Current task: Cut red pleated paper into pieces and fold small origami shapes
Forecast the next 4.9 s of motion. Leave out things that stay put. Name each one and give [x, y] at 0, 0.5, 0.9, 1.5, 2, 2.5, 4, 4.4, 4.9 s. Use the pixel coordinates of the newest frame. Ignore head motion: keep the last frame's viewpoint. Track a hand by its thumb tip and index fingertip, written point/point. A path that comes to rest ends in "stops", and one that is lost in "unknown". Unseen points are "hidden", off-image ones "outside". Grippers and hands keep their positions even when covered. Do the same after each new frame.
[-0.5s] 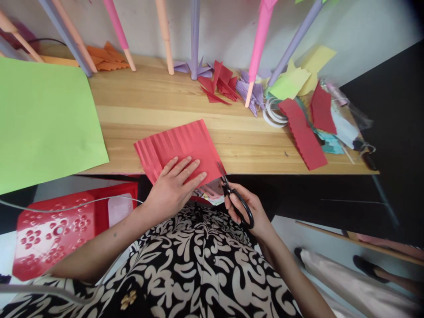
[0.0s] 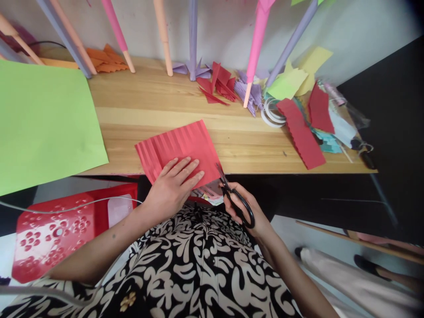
red pleated paper sheet: [180, 154] [184, 156] [183, 157] [184, 157] [184, 158] [183, 159] [188, 163] [194, 169] [197, 178]
black scissors: [232, 194] [232, 194] [232, 194] [231, 192] [231, 189] [229, 189] [230, 187] [239, 190] [248, 195]
left hand: [190, 185]/[203, 174] [192, 188]/[205, 179] [192, 189]/[205, 178] [188, 190]/[203, 178] [189, 192]/[204, 180] [190, 193]/[205, 180] [198, 201]/[208, 185] [203, 143]/[202, 130] [211, 160]/[210, 161]
right hand: [227, 192]/[221, 189] [226, 190]/[221, 188] [226, 190]/[219, 188] [226, 190]/[222, 187] [227, 185]/[224, 190] [225, 185]/[224, 194] [224, 184]/[225, 190] [230, 192]/[232, 189] [237, 199]/[238, 191]

